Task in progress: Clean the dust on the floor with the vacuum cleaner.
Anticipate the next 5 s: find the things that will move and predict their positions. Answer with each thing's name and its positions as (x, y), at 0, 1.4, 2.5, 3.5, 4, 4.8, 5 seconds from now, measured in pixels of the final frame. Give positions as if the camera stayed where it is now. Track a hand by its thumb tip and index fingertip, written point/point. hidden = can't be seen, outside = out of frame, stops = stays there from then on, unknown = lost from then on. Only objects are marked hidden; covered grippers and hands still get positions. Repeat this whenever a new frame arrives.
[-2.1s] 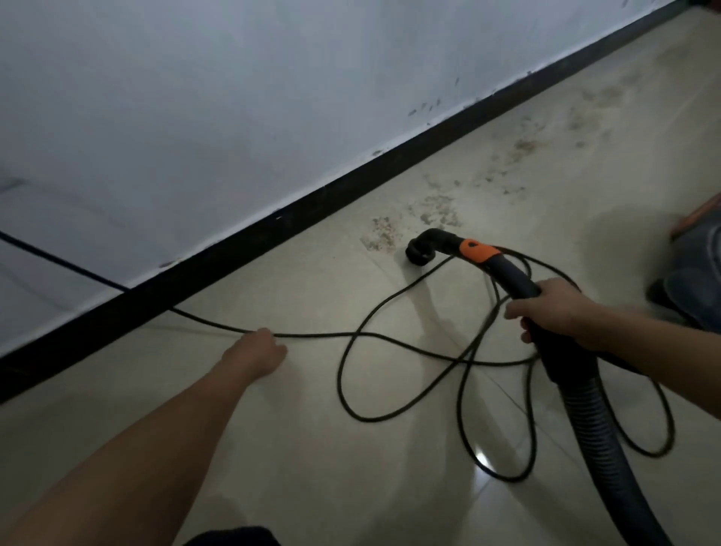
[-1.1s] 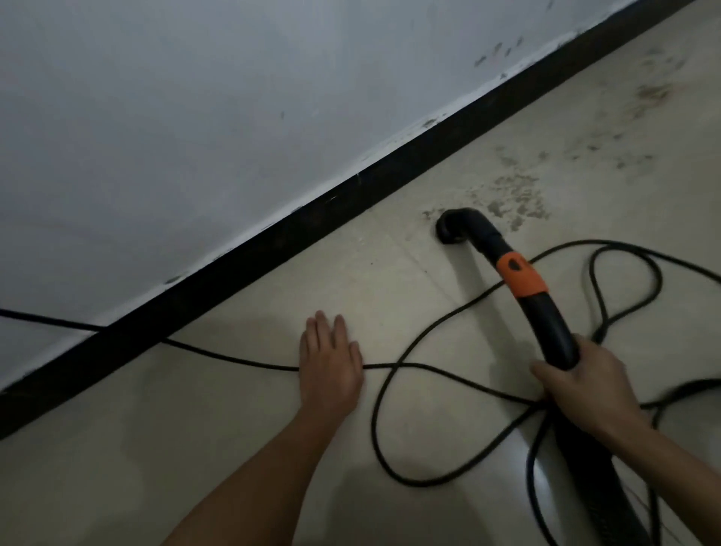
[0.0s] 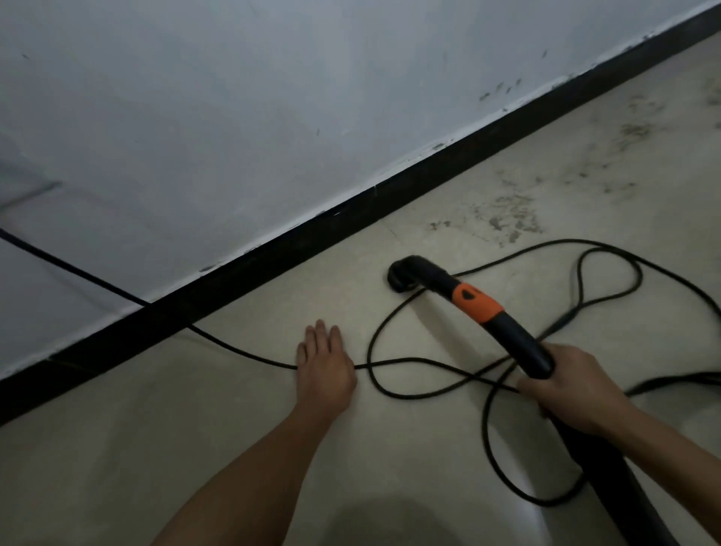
black vacuum hose wand with orange collar: (504, 328) (504, 278) (598, 323) (623, 354) (653, 310) (579, 279) (551, 242)
left hand: (341, 352)/(331, 324) (381, 320)/(360, 294) (384, 321)/(362, 295) (420, 339)/(411, 311) (428, 309)/(413, 286) stops
right hand: (522, 388)/(532, 380) (507, 326)/(517, 318) (600, 384)/(614, 383) (612, 413)/(634, 410) (621, 357)/(638, 358) (564, 327)/(574, 322) (540, 284)/(550, 282)

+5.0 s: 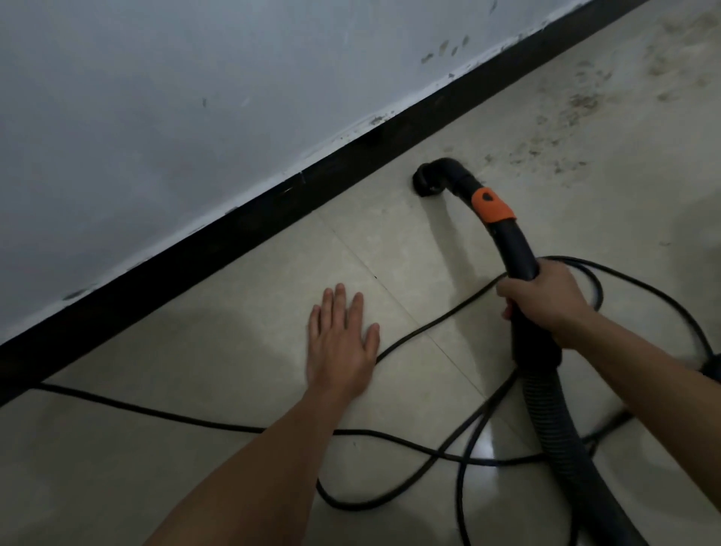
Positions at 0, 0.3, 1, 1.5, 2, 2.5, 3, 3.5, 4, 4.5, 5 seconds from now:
black vacuum hose wand with orange collar: (510, 240) (492, 215) (465, 224) (535, 320) (549, 254) (566, 253) (514, 172) (556, 247) (629, 299) outside (627, 233)
left hand: (371, 323)/(354, 291) (374, 322)/(356, 290) (373, 324)/(355, 292) (374, 325)/(357, 292) (373, 324)/(355, 292) (372, 324)/(355, 290) (373, 323)/(356, 292) (374, 325)/(358, 291) (410, 297)/(397, 275) (434, 257)/(420, 245) (446, 201)/(436, 180)
right hand: (498, 289)/(509, 286) (485, 265)/(496, 260) (463, 276)/(471, 271) (539, 379)/(549, 371) (538, 306)/(549, 301) (546, 305)/(557, 302) (497, 219)/(506, 217) (545, 302)/(555, 300) (602, 350)/(618, 346) (674, 385)/(685, 394) (611, 278)/(624, 277)

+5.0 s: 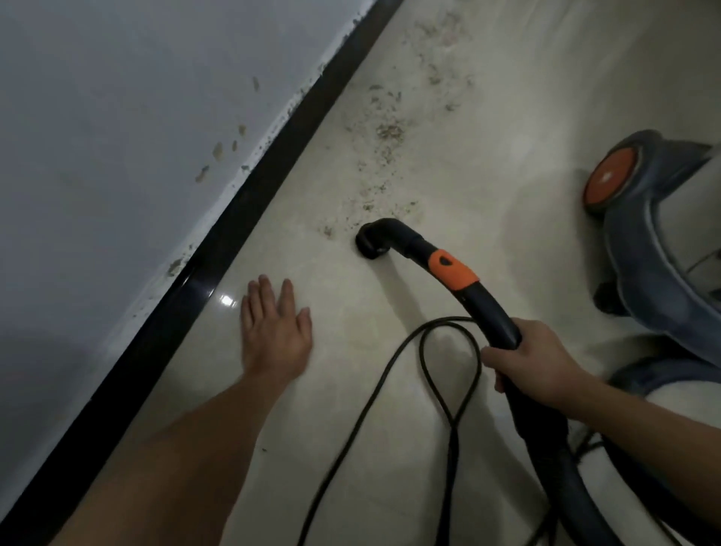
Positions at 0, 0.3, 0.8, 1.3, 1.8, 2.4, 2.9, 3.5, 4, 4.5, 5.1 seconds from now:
black vacuum hose wand with orange collar: (479, 304) (427, 300) (396, 248) (411, 290) (533, 291) (466, 287) (446, 283) (485, 273) (514, 246) (464, 196) (420, 199)
right hand: (484, 358)/(494, 353) (425, 353)/(431, 344) (396, 292)/(404, 285) (423, 337)/(426, 322) (517, 340)/(527, 338) (461, 334)/(473, 330) (443, 328)/(451, 320) (476, 318)/(487, 312) (498, 292)/(508, 290) (452, 239)/(461, 235) (415, 241)/(422, 235)

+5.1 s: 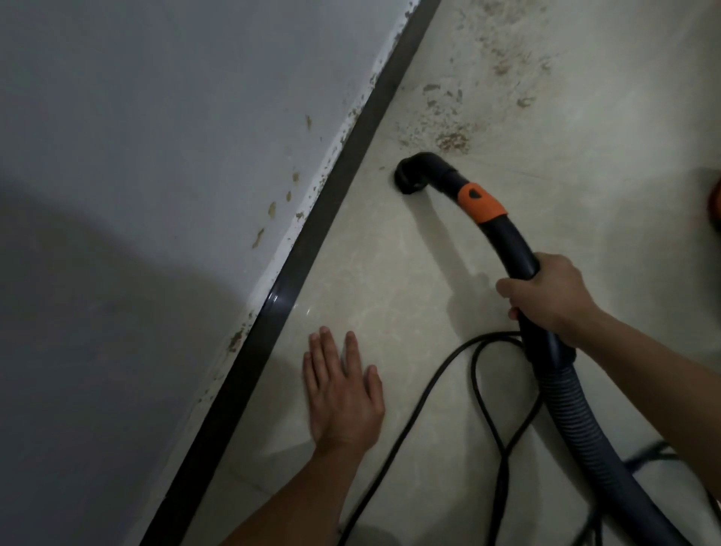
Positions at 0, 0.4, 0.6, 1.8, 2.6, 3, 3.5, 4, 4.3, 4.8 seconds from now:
black vacuum hose wand with orange collar: (505, 236) (485, 236) (569, 270) (505, 191) (690, 423) outside outside hidden hidden hidden
left hand: (369, 368)/(345, 336) (371, 368)/(346, 337) (370, 369)/(346, 338) (371, 369)/(347, 338) (371, 373)/(347, 339) (364, 369)/(345, 338) (357, 460)/(340, 425) unknown
right hand: (500, 288)/(509, 280) (491, 289)/(501, 283) (565, 327)/(577, 323) (503, 245)/(514, 239) (675, 497)/(697, 506) outside outside unknown

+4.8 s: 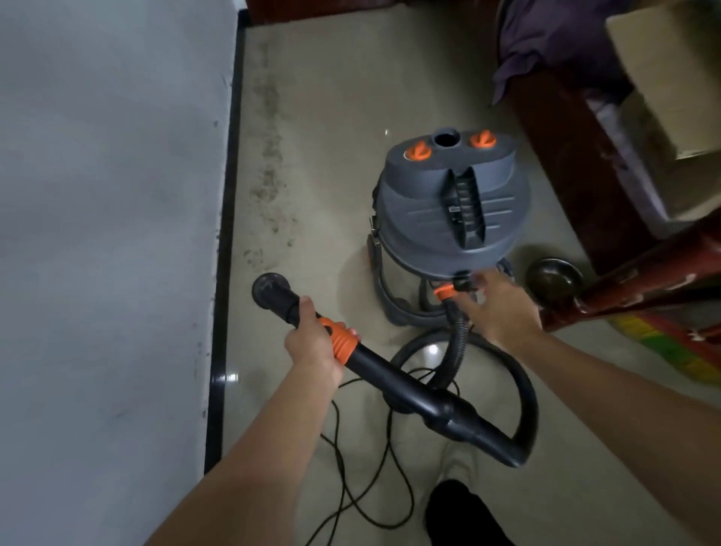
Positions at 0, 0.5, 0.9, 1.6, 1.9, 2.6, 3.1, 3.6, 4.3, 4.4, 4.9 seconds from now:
black vacuum hose wand with orange collar: (370, 367) (413, 269) (395, 208) (362, 120) (364, 104) (393, 93) (345, 149) (358, 211) (415, 243) (411, 244) (352, 258)
gray and steel vacuum cleaner canister: (451, 220) (452, 186) (438, 128) (392, 55) (398, 41) (409, 6) (405, 126) stops
left hand: (313, 295)/(327, 319) (374, 214)/(380, 234) (368, 155)/(372, 174) (333, 86)/(339, 105) (337, 73)/(345, 88) (350, 70)/(360, 84) (298, 139)/(307, 157) (265, 222)/(279, 237) (340, 279)/(343, 286) (342, 283)/(346, 290) (299, 288)/(296, 295)
right hand: (454, 294)/(471, 281) (450, 188)/(469, 184) (440, 130)/(457, 126) (402, 50)/(418, 45) (409, 33)/(424, 29) (426, 5)/outside (366, 134)/(367, 144) (376, 220)/(380, 213) (428, 260)/(434, 256) (420, 260)/(426, 257) (361, 271)/(365, 269)

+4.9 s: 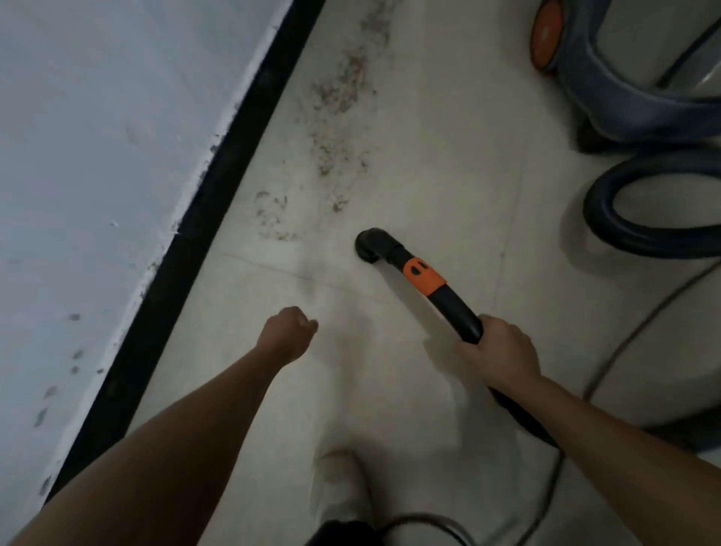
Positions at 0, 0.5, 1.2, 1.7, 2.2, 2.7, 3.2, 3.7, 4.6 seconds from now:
black vacuum hose wand with orange collar: (449, 304) (397, 266) (336, 241) (321, 217) (303, 229) (345, 276) (379, 268) (464, 241) (378, 223)
left hand: (313, 320)/(303, 325) (268, 311)/(242, 303) (265, 308)/(238, 298) (265, 307)/(238, 297) (266, 307)/(240, 297) (266, 309)/(240, 298) (257, 310)/(241, 296) (298, 268)/(281, 252) (261, 279)/(246, 266)
right hand: (458, 345)/(469, 341) (411, 307)/(417, 304) (351, 276)/(355, 272) (336, 251)/(341, 249) (321, 263)/(325, 258) (370, 308)/(370, 300) (396, 302)/(400, 298) (468, 282)/(475, 283) (391, 257)/(395, 255)

